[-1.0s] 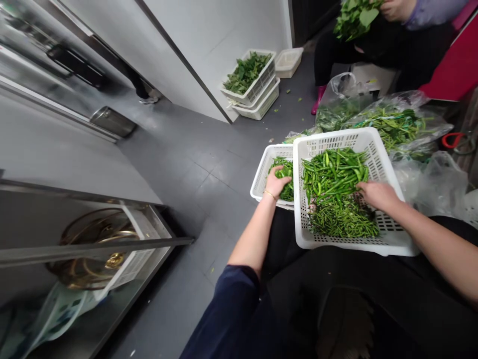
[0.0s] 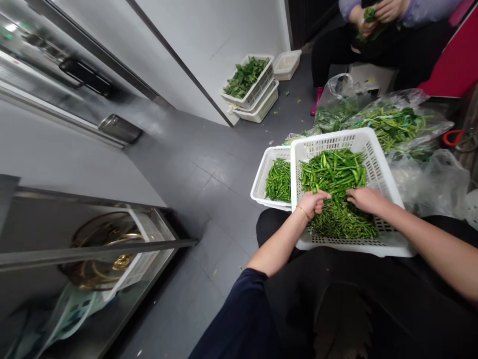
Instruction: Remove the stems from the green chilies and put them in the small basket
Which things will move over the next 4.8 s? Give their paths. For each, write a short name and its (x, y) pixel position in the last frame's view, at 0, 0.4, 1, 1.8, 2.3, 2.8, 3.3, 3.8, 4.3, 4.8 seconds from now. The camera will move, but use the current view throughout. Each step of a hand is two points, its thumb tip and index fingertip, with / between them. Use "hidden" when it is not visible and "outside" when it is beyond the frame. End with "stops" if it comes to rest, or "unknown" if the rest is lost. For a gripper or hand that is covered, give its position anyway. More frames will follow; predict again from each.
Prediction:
bunch of green chilies: (317, 193) (332, 196) (325, 195) (316, 194) (320, 198) (325, 192) (320, 219) (315, 212) (315, 211) (317, 220)
left hand: (333, 196)/(332, 201) (343, 200)/(340, 196) unknown
right hand: (348, 204)/(349, 203) (342, 195)/(345, 197) (346, 195)/(348, 192) (336, 206)/(345, 212) (338, 189)/(335, 190) (342, 197)/(340, 193) (342, 225)/(346, 232) (341, 209)/(336, 213) (331, 208)/(330, 205) (333, 228)/(344, 236)

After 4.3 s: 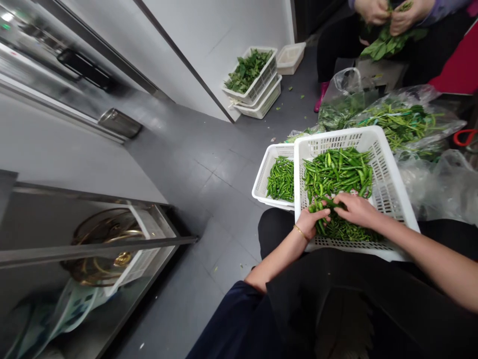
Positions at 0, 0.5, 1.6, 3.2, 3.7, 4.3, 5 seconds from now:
bunch of green chilies: (320, 212) (322, 222) (321, 210) (324, 213) (321, 214) (319, 210) (318, 209)
left hand: (332, 213)/(330, 208) (327, 208)/(327, 212) (337, 214)/(332, 210) (339, 223)/(332, 213) (334, 221)/(329, 208) (331, 218)/(329, 206) (333, 211)/(325, 208)
right hand: (336, 209)/(335, 207) (338, 231)/(350, 239) (351, 225)/(336, 221) unknown

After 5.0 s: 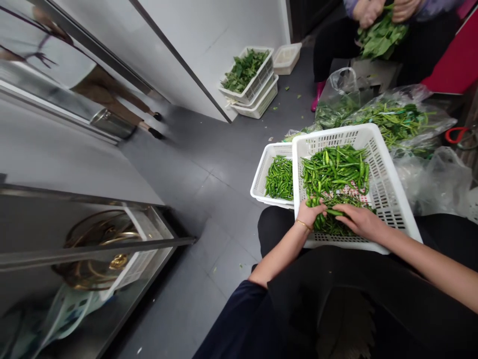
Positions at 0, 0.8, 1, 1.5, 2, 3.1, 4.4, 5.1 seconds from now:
bunch of green chilies: (316, 205) (316, 209) (316, 208) (317, 214) (274, 168) hidden hidden hidden
left hand: (330, 207)/(323, 204) (326, 206)/(320, 201) (328, 206)/(323, 201) (328, 209)/(326, 202) (281, 165)/(270, 157) (334, 192)/(325, 188) (343, 207)/(337, 212) (342, 210)/(334, 211)
right hand: (339, 220)/(331, 215) (341, 194)/(344, 192) (339, 201)/(341, 202) (337, 203)/(339, 205) (345, 185)/(347, 186) (352, 197)/(356, 196) (346, 227)/(344, 230) (344, 226)/(337, 222)

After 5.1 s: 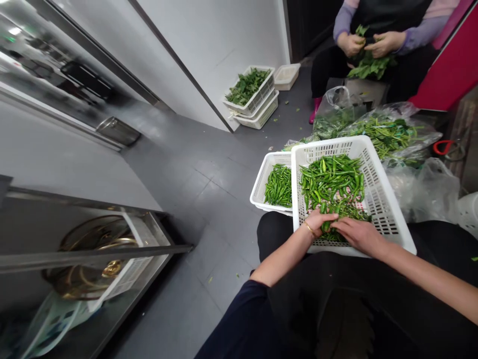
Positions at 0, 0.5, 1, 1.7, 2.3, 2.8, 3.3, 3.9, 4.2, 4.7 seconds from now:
bunch of green chilies: (327, 225) (332, 221) (316, 220) (317, 223) (326, 214) (318, 219) (317, 217) (321, 225) (317, 216) (319, 221)
left hand: (339, 215)/(332, 216) (347, 232)/(340, 232) (321, 215)/(325, 211) (325, 213)/(321, 209) (340, 222)/(335, 217) (330, 209)/(325, 214) (328, 205)/(325, 206) (335, 218)/(329, 216) (325, 204)/(322, 204) (327, 212)/(323, 211)
right hand: (341, 230)/(335, 227) (343, 217)/(348, 222) (344, 200)/(340, 201) (319, 194)/(320, 192) (337, 209)/(336, 214) (342, 182)/(345, 184) (330, 189)/(332, 190) (329, 195)/(337, 192) (329, 198)/(332, 203) (330, 194)/(335, 201)

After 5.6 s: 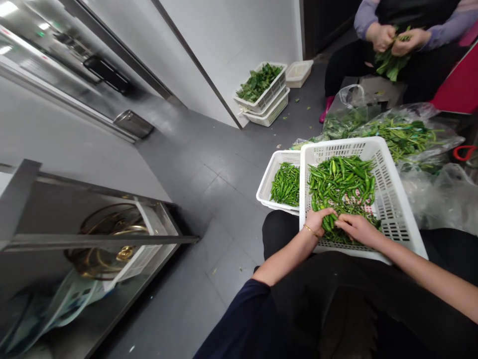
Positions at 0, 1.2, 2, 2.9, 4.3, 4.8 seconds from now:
bunch of green chilies: (329, 222) (325, 219) (332, 213) (286, 177) hidden hidden
bunch of green chilies: hidden hidden hidden hidden (333, 207) (322, 194)
left hand: (336, 211)/(333, 212) (330, 208)/(329, 210) (347, 224)/(340, 215) (295, 173)/(290, 171) (345, 197)/(335, 204) (324, 181)/(325, 192)
right hand: (336, 225)/(344, 233) (333, 184)/(340, 191) (343, 213)/(350, 225) (342, 174)/(347, 180) (338, 215)/(350, 219) (342, 208)/(346, 208)

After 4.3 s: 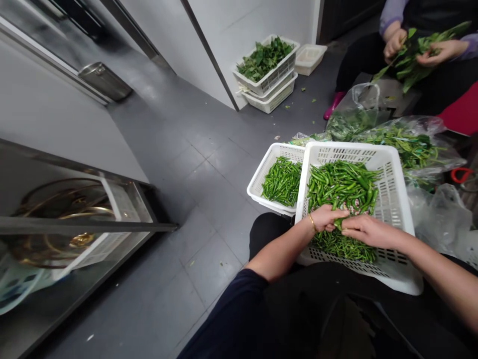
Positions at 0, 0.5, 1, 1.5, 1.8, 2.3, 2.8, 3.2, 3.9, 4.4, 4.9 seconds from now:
bunch of green chilies: (336, 221) (325, 205) (328, 211) (330, 214) (334, 214) (346, 217) (333, 215) (331, 214) (330, 212) (342, 213) (325, 203)
left hand: (352, 213)/(337, 217) (331, 190)/(329, 202) (345, 204)/(341, 201) (348, 205)/(337, 207) (348, 205)/(341, 208) (360, 235)/(341, 226) (345, 207)/(340, 211) (347, 205)/(341, 208) (348, 212)/(339, 212) (357, 227)/(347, 219) (340, 204)/(335, 203)
right hand: (341, 231)/(354, 237) (344, 221)/(346, 221) (353, 198)/(352, 202) (344, 195)/(346, 191) (346, 213)/(348, 213) (350, 218)/(354, 224) (355, 209)/(355, 206) (352, 208)/(351, 206) (360, 204)/(355, 202) (355, 210)/(356, 218) (338, 198)/(337, 197)

